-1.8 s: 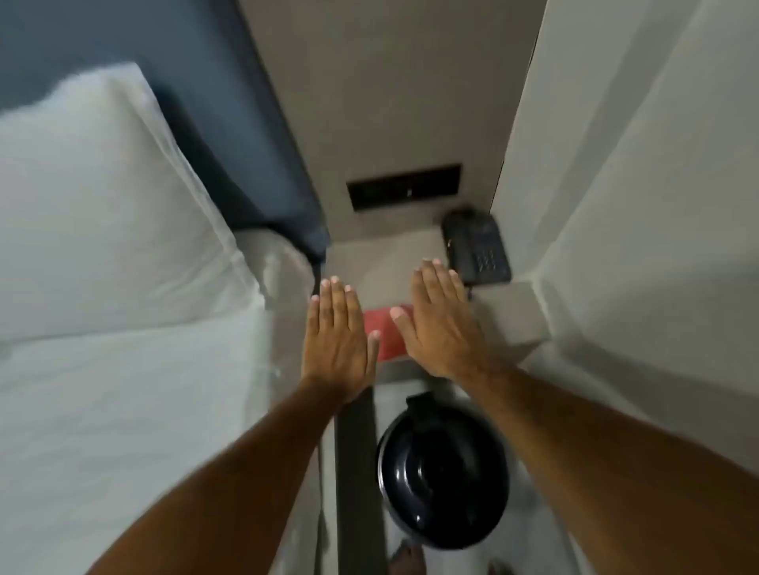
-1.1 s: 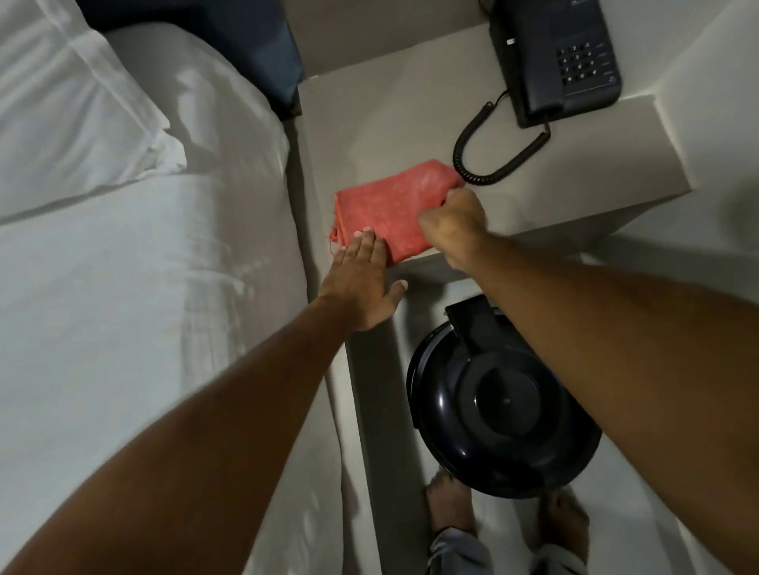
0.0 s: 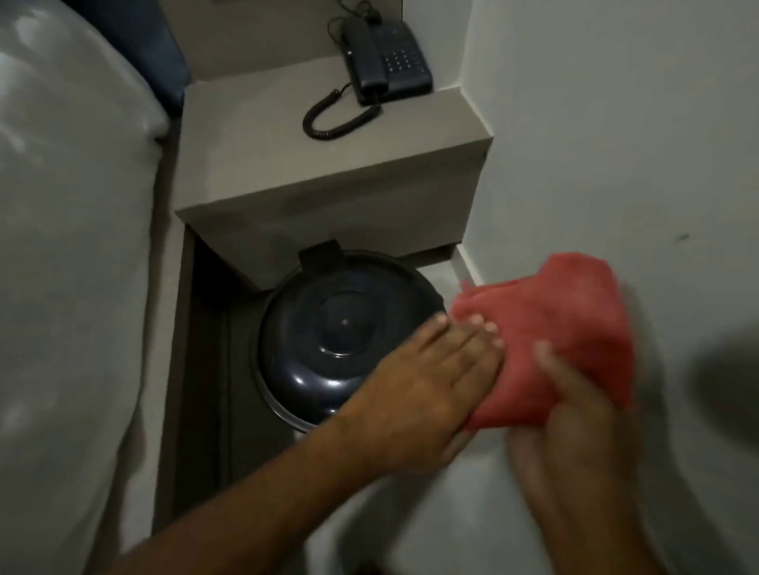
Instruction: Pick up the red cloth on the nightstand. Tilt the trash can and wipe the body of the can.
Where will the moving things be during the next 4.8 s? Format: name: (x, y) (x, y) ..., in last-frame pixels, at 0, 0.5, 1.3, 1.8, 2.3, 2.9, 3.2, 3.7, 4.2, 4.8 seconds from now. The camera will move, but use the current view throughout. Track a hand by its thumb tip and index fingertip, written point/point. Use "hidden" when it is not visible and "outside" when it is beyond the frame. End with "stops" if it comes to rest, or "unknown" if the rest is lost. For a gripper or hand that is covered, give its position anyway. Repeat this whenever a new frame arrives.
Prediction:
red cloth: (548, 344) (515, 446) (513, 400) (449, 358) (480, 354) (485, 372) (432, 357) (480, 397) (483, 406) (476, 408)
black pedal trash can: (350, 338) (351, 360) (388, 385) (385, 378) (408, 391) (393, 376) (389, 383) (388, 382) (406, 376) (370, 333)
left hand: (473, 406)/(482, 334) (421, 416)/(416, 328) (326, 370)/(316, 367) (328, 382)/(312, 343) (368, 394)/(366, 355) (346, 369)/(348, 334) (345, 365)/(343, 331) (390, 328)/(388, 320) (478, 334)/(480, 337) (440, 360)/(452, 333)
right hand: (528, 352)/(522, 328) (522, 435)/(534, 423) (529, 384)/(525, 370) (415, 332)/(409, 315) (488, 348)/(463, 352) (477, 373)/(476, 355) (389, 351)/(388, 307) (502, 388)/(493, 376) (497, 393)/(487, 379) (497, 395)/(488, 379)

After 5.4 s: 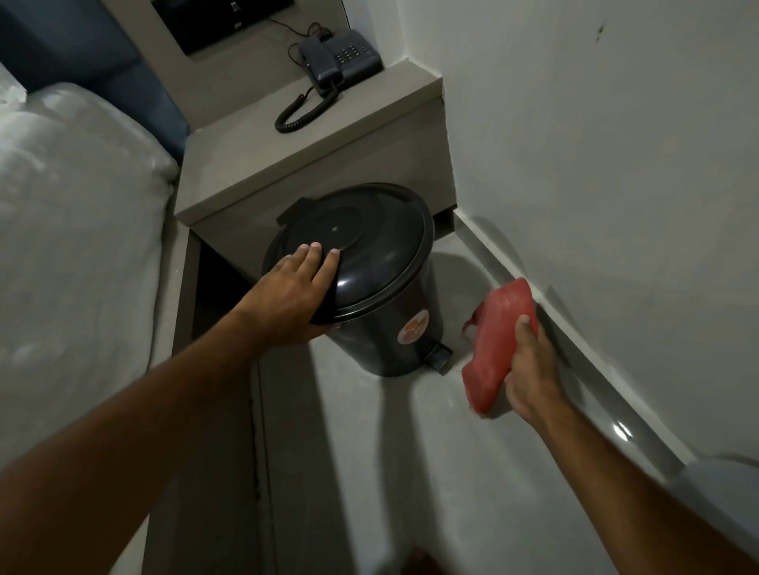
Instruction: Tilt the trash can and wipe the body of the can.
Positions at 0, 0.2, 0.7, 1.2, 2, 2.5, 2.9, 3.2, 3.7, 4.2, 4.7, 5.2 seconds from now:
red cloth: (496, 344) (494, 346) (487, 325) (411, 270) (445, 279) (410, 318) (359, 274) (449, 290) (459, 284) (453, 269) (443, 303) (434, 298)
black pedal trash can: (362, 275) (361, 273) (375, 284) (349, 282) (334, 289) (346, 285) (372, 260) (353, 296) (349, 285) (370, 280) (359, 286) (346, 288)
left hand: (334, 328)/(327, 250) (386, 306)/(338, 248) (380, 266)/(340, 266) (344, 251)/(306, 252) (296, 248)/(263, 263) (294, 259)/(262, 272) (317, 251)/(280, 265) (306, 268)/(277, 275) (379, 243)/(326, 240) (356, 297)/(330, 258) (357, 265)/(320, 269) (370, 250)/(306, 262)
right hand: (521, 313)/(516, 312) (520, 316)/(518, 314) (508, 295)/(505, 287) (366, 287)/(392, 247) (425, 295)/(443, 276) (382, 352)/(390, 322) (300, 302)/(309, 255) (414, 299)/(447, 271) (426, 279)/(441, 249) (443, 269)/(450, 241) (419, 296)/(440, 265) (416, 298)/(424, 271)

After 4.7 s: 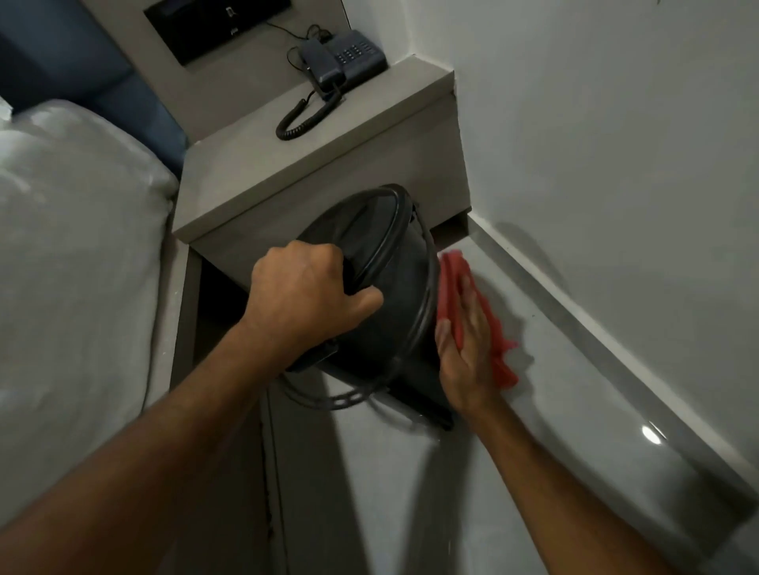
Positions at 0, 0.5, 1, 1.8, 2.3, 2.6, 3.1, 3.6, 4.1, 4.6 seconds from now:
red cloth: (470, 318) (460, 313) (472, 309) (462, 307) (429, 326) (452, 315) (469, 291) (458, 295) (421, 341) (480, 292)
black pedal trash can: (377, 306) (363, 307) (378, 314) (349, 331) (334, 352) (333, 360) (350, 379) (345, 379) (356, 374) (360, 361)
left hand: (374, 282)/(331, 289) (388, 264)/(316, 281) (382, 297)/(348, 208) (351, 314)/(325, 236) (332, 287)/(281, 264) (313, 278)/(261, 282) (289, 302)/(259, 321) (280, 307)/(247, 325) (282, 314)/(255, 335) (297, 292)/(268, 314)
right hand: (443, 312)/(463, 275) (440, 315)/(446, 283) (451, 291)/(440, 276) (430, 299)/(422, 268) (391, 352)/(393, 306) (442, 335)/(455, 305) (457, 303)/(460, 276) (448, 309)/(452, 281) (406, 378)/(403, 329) (471, 285)/(481, 277)

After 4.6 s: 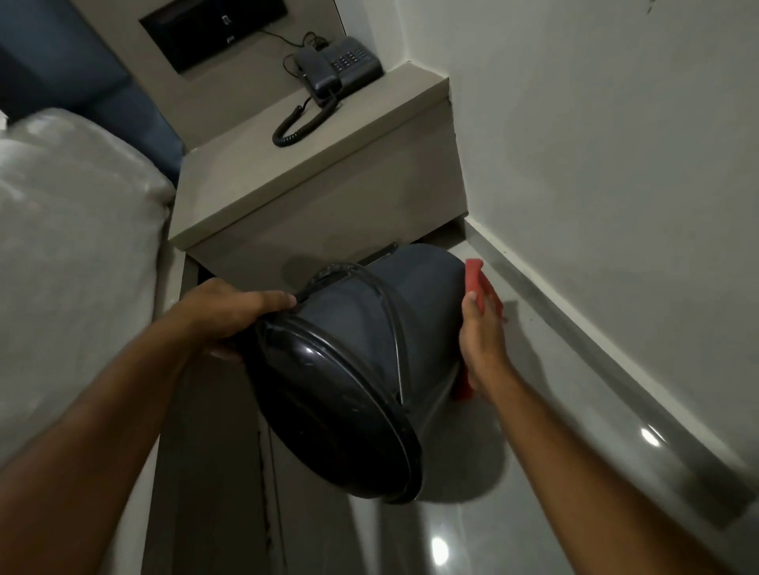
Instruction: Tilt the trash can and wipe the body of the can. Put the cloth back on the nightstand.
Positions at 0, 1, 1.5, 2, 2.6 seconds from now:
red cloth: (478, 296) (518, 352) (487, 331) (314, 94) (132, 34)
black pedal trash can: (358, 368) (370, 314) (358, 318) (350, 323) (350, 323)
left hand: (295, 299)/(265, 321) (416, 323)/(419, 306) (436, 376)/(425, 339) (183, 122)/(279, 178) (76, 15)/(92, 61)
right hand: (469, 290)/(479, 282) (556, 308)/(510, 317) (491, 285)/(452, 293) outside/(314, 25) (195, 13)/(194, 17)

